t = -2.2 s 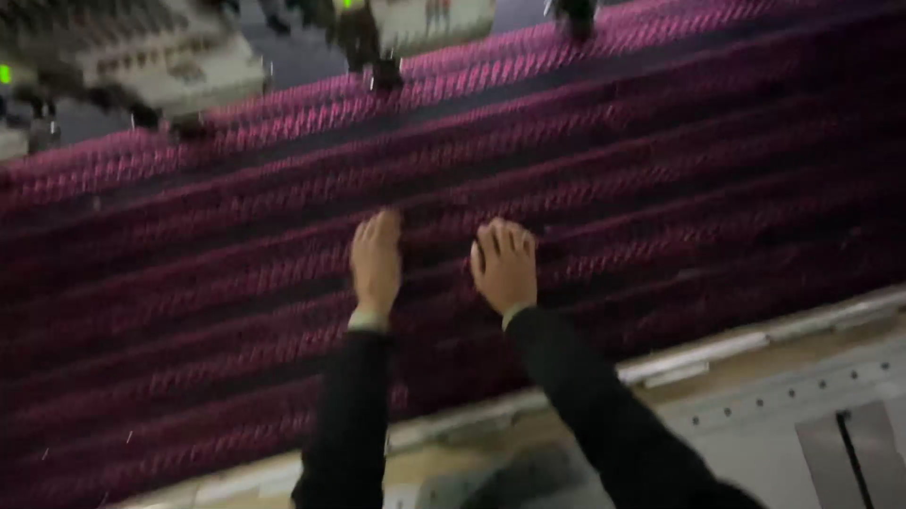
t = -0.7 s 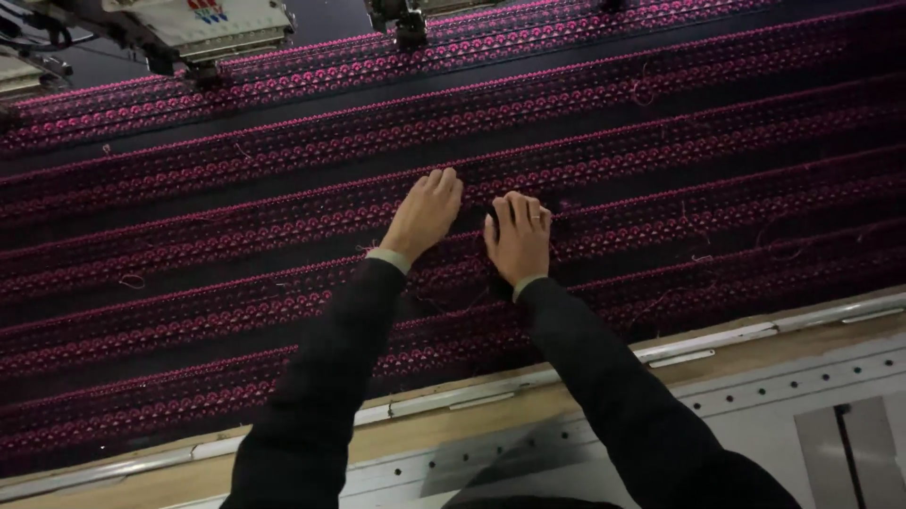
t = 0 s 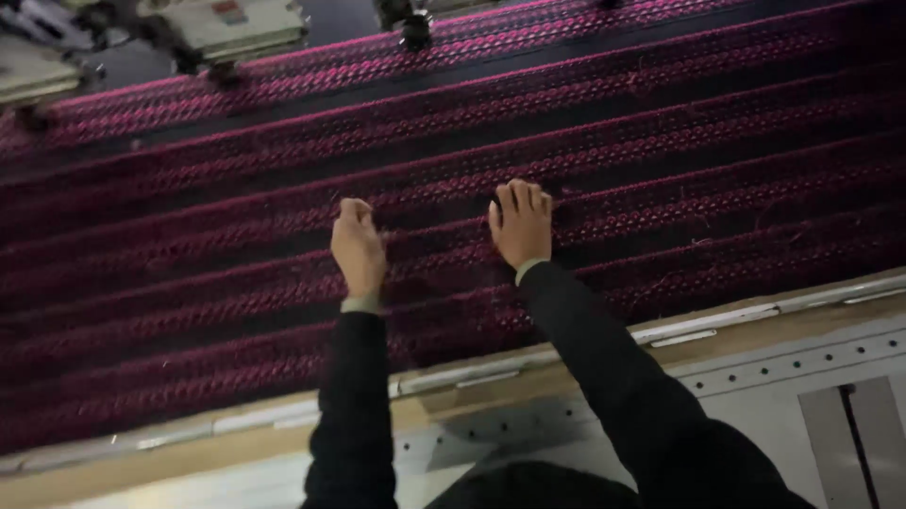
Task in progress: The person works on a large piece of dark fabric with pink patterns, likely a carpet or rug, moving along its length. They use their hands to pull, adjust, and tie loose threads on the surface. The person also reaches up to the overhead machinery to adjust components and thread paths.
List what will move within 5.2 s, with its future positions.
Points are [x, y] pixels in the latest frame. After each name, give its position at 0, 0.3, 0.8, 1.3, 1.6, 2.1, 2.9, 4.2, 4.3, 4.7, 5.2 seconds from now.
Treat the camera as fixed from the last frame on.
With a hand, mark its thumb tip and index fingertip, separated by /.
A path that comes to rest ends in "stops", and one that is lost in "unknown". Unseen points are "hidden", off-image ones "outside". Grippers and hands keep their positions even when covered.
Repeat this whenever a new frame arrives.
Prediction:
bunch of loose pink threads: hidden hidden [529, 348] [499, 322] [499, 322] [499, 322] [537, 329] [515, 341] stops
left hand: [364, 218]/[366, 212] [452, 310]/[455, 270] [530, 339]/[531, 304] [491, 238]/[484, 234] [467, 227]/[463, 229] [478, 249]/[473, 255] [505, 332]/[527, 313] [507, 270]/[504, 270] [504, 279]/[498, 281] [510, 277]/[515, 279] [458, 287]/[474, 294]
right hand: [492, 203]/[500, 193] [468, 293]/[456, 267] [544, 305]/[549, 276] [538, 308]/[541, 290] [533, 246]/[541, 219] [521, 236]/[523, 236] [546, 319]/[535, 293] [526, 307]/[545, 283] [530, 304]/[543, 284] [515, 305]/[538, 287] [516, 303]/[540, 287]

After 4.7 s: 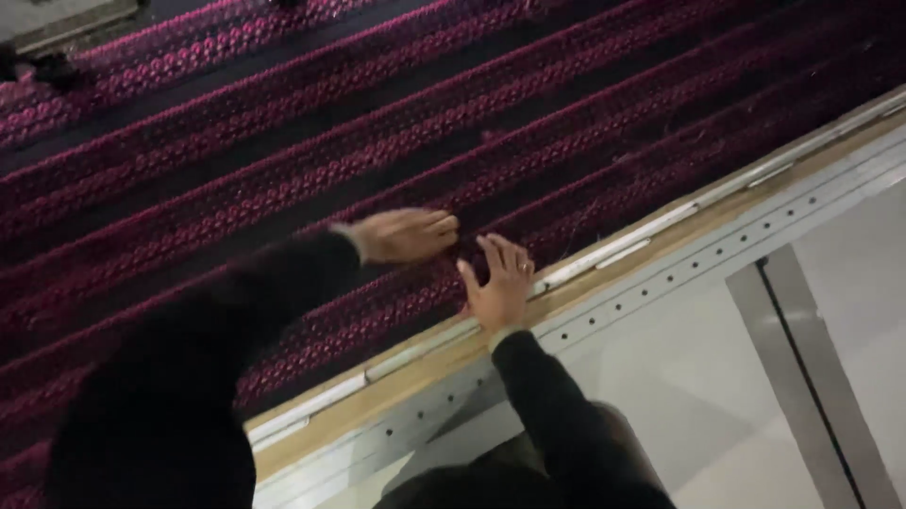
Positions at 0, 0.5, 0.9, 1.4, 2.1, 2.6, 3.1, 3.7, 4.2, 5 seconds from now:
bunch of loose pink threads: [469, 300] [462, 302] [460, 309] [460, 299] [467, 280] [463, 298] [461, 301] [472, 293] [469, 294] hidden
left hand: [447, 237]/[454, 238] [399, 260]/[417, 263] [444, 267]/[435, 254] [428, 243]/[424, 252] [424, 244]/[418, 242] [429, 244]/[417, 247] [430, 271]/[433, 268] [423, 252]/[419, 250] [424, 241]/[424, 232] [420, 240]/[420, 238]
right hand: [459, 263]/[478, 241] [460, 261]/[479, 240] [470, 243]/[486, 210] [459, 275]/[454, 254] [462, 261]/[468, 242] [463, 262]/[468, 246] [464, 265]/[468, 248] [466, 261]/[468, 247] [465, 265]/[466, 247] [435, 261]/[421, 225]

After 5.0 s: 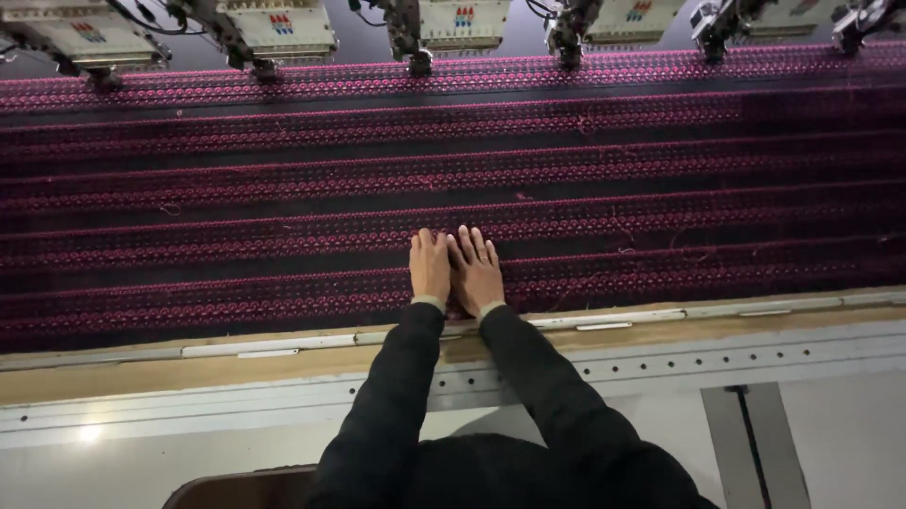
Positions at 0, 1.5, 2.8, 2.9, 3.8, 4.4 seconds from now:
left hand: [442, 246]/[442, 245] [459, 313]/[457, 285] [461, 278]/[466, 276] [458, 271]/[462, 268] [442, 296]/[444, 283] [437, 282]/[440, 281]
right hand: [448, 270]/[447, 236] [467, 293]/[465, 278] [486, 291]/[484, 268] [485, 287]/[482, 264] [483, 288]/[485, 273] [458, 292]/[457, 284]

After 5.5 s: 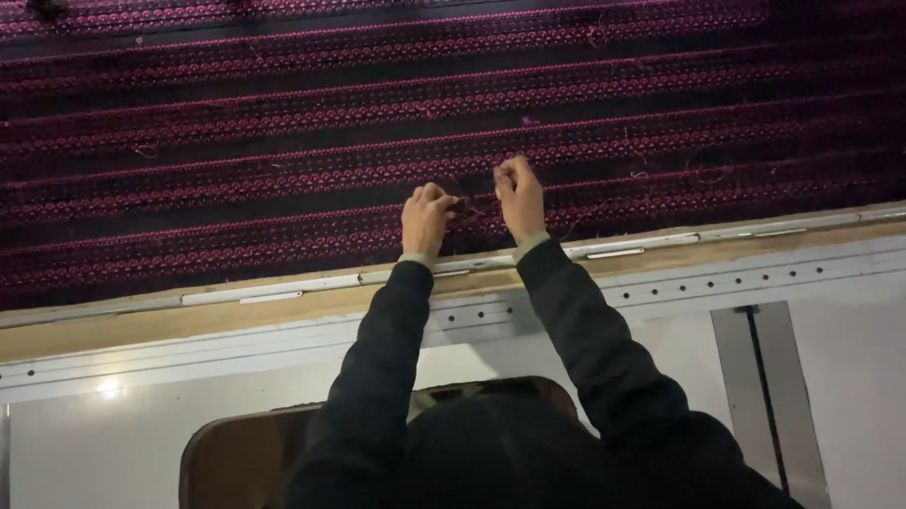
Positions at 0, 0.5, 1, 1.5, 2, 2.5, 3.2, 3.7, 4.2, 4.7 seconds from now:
bunch of loose pink threads: [466, 211] [473, 203] [466, 218] [437, 227] [439, 221] [442, 215] [465, 219] [472, 221] stops
left hand: [456, 215]/[456, 201] [456, 200]/[457, 202] [430, 231]/[431, 220] [415, 222]/[418, 223] [450, 212]/[450, 205] [411, 220]/[401, 195] [453, 225]/[442, 217] [445, 210]/[437, 215] [469, 248]/[472, 239] [451, 210]/[450, 212]
right hand: [498, 172]/[499, 175] [493, 186]/[493, 190] [494, 196]/[493, 201] [444, 226]/[440, 214] [427, 237]/[429, 229] [455, 209]/[455, 213] [484, 189]/[470, 195] [485, 189]/[471, 194] [488, 194]/[475, 199] [501, 200]/[487, 204]

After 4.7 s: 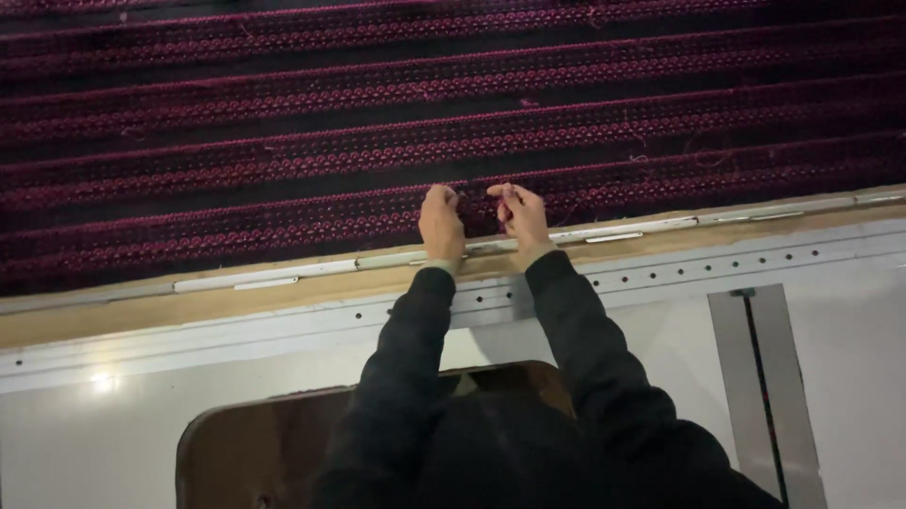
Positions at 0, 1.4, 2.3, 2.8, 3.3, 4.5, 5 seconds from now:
bunch of loose pink threads: [478, 208] [475, 200] [469, 340] outside hidden hidden hidden
left hand: [453, 196]/[452, 198] [441, 194]/[445, 182] [464, 341]/[471, 337] outside outside outside outside
right hand: [505, 186]/[490, 190] [499, 202]/[498, 196] [470, 334]/[464, 342] outside outside outside outside

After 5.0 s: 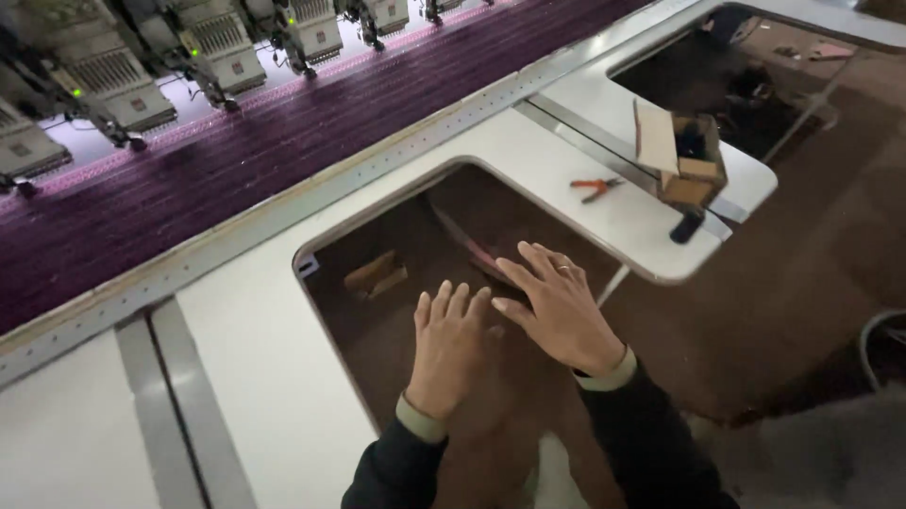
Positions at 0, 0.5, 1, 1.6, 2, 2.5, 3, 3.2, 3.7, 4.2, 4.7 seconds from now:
left hand: [501, 332]/[489, 290] [477, 146]/[470, 119] [434, 57]/[433, 42] [395, 34]/[399, 28] [392, 9]/[387, 1] [381, 4]/outside [385, 6]/[385, 7] [385, 9]/[384, 8] [383, 24]/[386, 22] stops
right hand: [495, 306]/[495, 268] [490, 142]/[480, 120] [436, 54]/[441, 44] [406, 45]/[408, 41] [396, 35]/[398, 42] [398, 17]/[400, 26] [391, 4]/[388, 16] [395, 8]/[406, 12] outside stops

